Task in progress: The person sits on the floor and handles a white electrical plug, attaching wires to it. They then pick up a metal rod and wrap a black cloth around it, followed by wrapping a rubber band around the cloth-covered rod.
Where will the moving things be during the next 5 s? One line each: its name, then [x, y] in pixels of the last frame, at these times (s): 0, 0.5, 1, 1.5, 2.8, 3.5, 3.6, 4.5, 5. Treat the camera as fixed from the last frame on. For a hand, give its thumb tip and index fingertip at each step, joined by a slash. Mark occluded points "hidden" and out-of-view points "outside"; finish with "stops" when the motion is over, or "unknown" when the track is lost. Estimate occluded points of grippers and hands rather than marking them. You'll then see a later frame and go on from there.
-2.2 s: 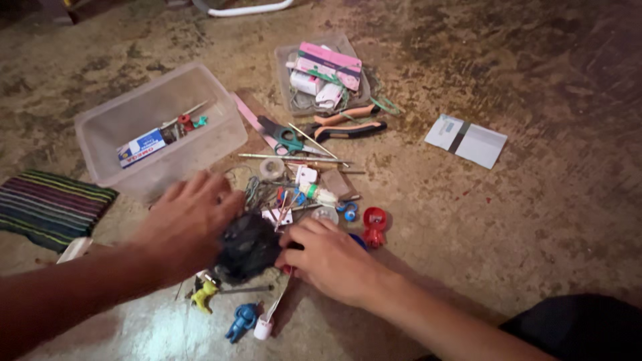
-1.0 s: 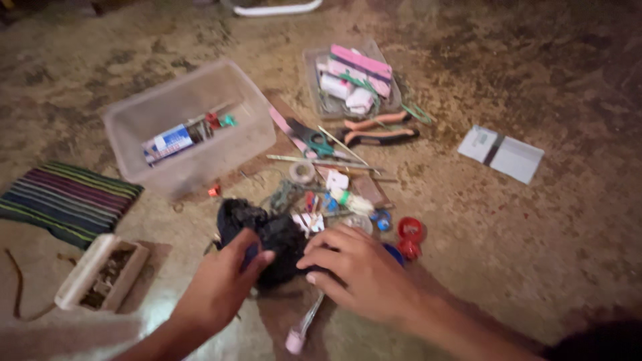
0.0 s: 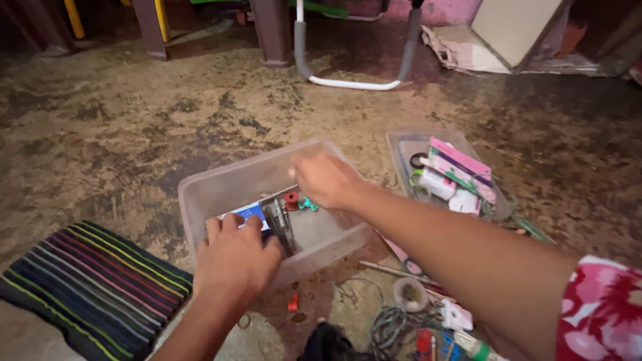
black cloth: [329, 346] [329, 346] [329, 346] [329, 346] outside outside outside outside outside
left hand: [275, 239]/[256, 227] [281, 243]/[262, 242] [273, 237]/[261, 239] [303, 264]/[300, 235] outside outside outside/[416, 355] outside outside
right hand: [297, 174]/[303, 173] [302, 200]/[299, 190] [305, 216]/[300, 191] [303, 234]/[299, 210] outside outside outside outside outside

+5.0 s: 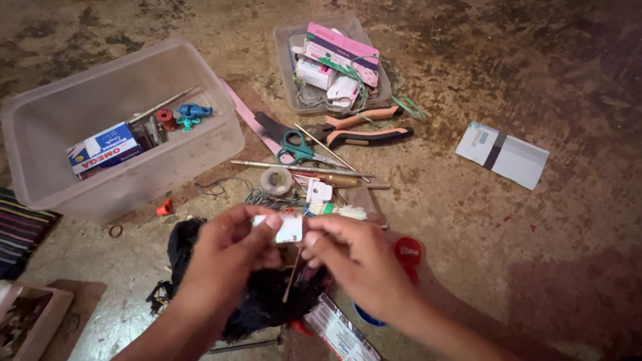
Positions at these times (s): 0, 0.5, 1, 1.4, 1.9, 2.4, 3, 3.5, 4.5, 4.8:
black cloth: [261, 291] [253, 284] [302, 274] [301, 276] [314, 248] [321, 238] [292, 257] [290, 247] [276, 248] [287, 252]
pinkish-white metal latch: [282, 229] [232, 224] [263, 235] [287, 244] [280, 256] [268, 234] [265, 210] [264, 211] [195, 203] [164, 191]
left hand: [275, 219]/[280, 221] [214, 228]/[222, 232] [285, 251]/[289, 255] [281, 240]/[289, 240] [279, 217]/[295, 229] [264, 217]/[293, 236] [259, 210]/[276, 230] [261, 219]/[274, 230] [196, 202]/[190, 193] [145, 189]/[147, 177]
right hand: [308, 236]/[296, 230] [288, 273]/[294, 258] [307, 226]/[304, 211] [307, 228]/[300, 215] [314, 211]/[305, 195] [337, 192]/[331, 178] [300, 246]/[286, 221] [298, 249]/[281, 226] [314, 268]/[296, 252] [290, 265]/[285, 226]

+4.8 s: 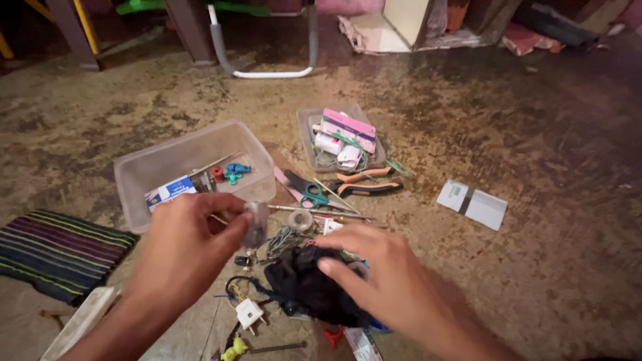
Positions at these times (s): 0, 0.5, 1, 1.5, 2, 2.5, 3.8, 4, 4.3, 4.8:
black cloth: [309, 286] [310, 278] [310, 278] [310, 278] [310, 278] [310, 278] [312, 298] [303, 296] [323, 293] [331, 290]
pinkish-white metal latch: [255, 225] [275, 197] [211, 144] [231, 181] [244, 194] hidden hidden hidden hidden hidden
small black plastic part: [243, 262] [243, 262] [243, 262] [243, 262] [243, 262] [243, 262] [232, 269] [251, 288] [254, 295] hidden
left hand: [240, 224]/[237, 219] [263, 189]/[272, 195] [192, 147]/[207, 152] [213, 189]/[222, 172] [221, 190]/[225, 185] [208, 187]/[209, 173] [237, 274]/[231, 265] [244, 294]/[245, 287] [250, 297]/[252, 294] [237, 282]/[248, 282]
right hand: [327, 266]/[323, 245] [291, 188]/[274, 192] [226, 141]/[218, 137] [243, 173]/[230, 176] [246, 185]/[239, 188] [224, 171]/[223, 169] [276, 277]/[274, 274] [282, 267]/[280, 265] [263, 304]/[261, 302] [236, 283]/[228, 259]

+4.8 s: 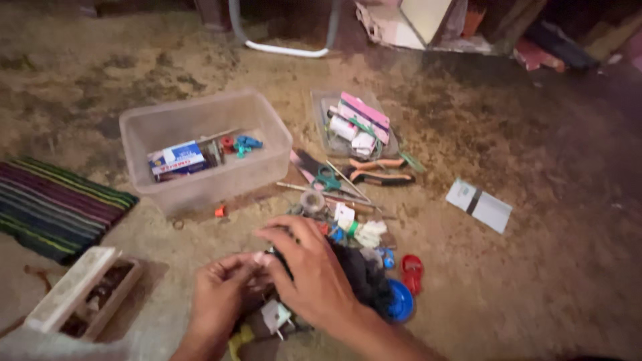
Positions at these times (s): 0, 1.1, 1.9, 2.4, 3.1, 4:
black cloth: [351, 276] [338, 274] [338, 274] [338, 274] [314, 273] [333, 276]
white electrical plug: [276, 316] hidden [280, 319] [276, 317] [243, 283] [268, 218]
yellow toy figure: [241, 339] hidden hidden [235, 325] [277, 329] [277, 329]
left hand: [255, 260]/[265, 262] [232, 192]/[233, 177] [273, 322]/[254, 274] [248, 330]/[244, 303] [244, 262]/[252, 261] [290, 216]/[283, 185]
right hand: [270, 260]/[264, 235] [258, 146]/[258, 148] [294, 320]/[280, 304] [275, 339]/[277, 303] [301, 296]/[301, 254] [359, 233]/[350, 226]

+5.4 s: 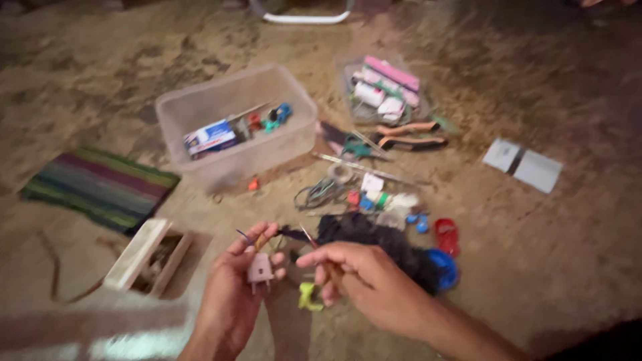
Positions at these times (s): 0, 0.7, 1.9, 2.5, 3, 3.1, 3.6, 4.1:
white electrical plug: [261, 269] [259, 295] [262, 293] [256, 295] [254, 291] [252, 293] [251, 294] [245, 289]
small screwdriver: [316, 247] [278, 302] [267, 302] [260, 300] [290, 308] [269, 301] [262, 302] hidden
left hand: [250, 246]/[266, 225] [242, 276]/[254, 254] [247, 275]/[264, 259] [246, 283]/[259, 260] [241, 283]/[250, 257] [243, 286]/[248, 256] [242, 285]/[241, 251] [241, 285]/[243, 252]
right hand: [344, 284]/[304, 263] [296, 321]/[269, 282] [276, 304]/[274, 303] [278, 307]/[278, 299] [281, 298]/[279, 302] [278, 298]/[278, 297] [270, 300]/[271, 301] [269, 313]/[268, 300]

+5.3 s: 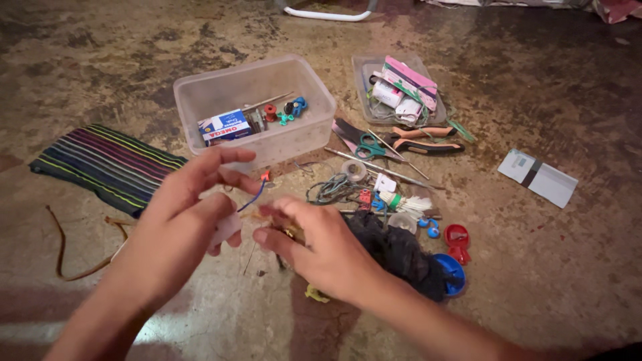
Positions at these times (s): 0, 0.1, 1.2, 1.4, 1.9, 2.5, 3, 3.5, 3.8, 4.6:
white electrical plug: [226, 229] [233, 235] [272, 268] [278, 272] [279, 277] [267, 279] [265, 278] [274, 273] [268, 273] [269, 270]
small screwdriver: [286, 230] [282, 221] [317, 282] [317, 291] [293, 281] [297, 283] [295, 282] [296, 272] [300, 279] [293, 278]
left hand: [224, 210]/[250, 162] [237, 207]/[253, 173] [263, 261]/[263, 232] [269, 265]/[267, 236] [273, 271]/[271, 242] [266, 273]/[262, 245] [262, 269]/[255, 241] [272, 267]/[269, 241] [271, 269]/[266, 243] [270, 269]/[261, 240]
right hand: [260, 237]/[267, 216] [264, 236]/[273, 230] [303, 287]/[300, 276] [302, 290]/[298, 281] [299, 290]/[297, 284] [305, 274]/[304, 276] [299, 272]/[299, 280] [319, 283]/[304, 274] [308, 275]/[303, 286] [296, 272]/[302, 279]

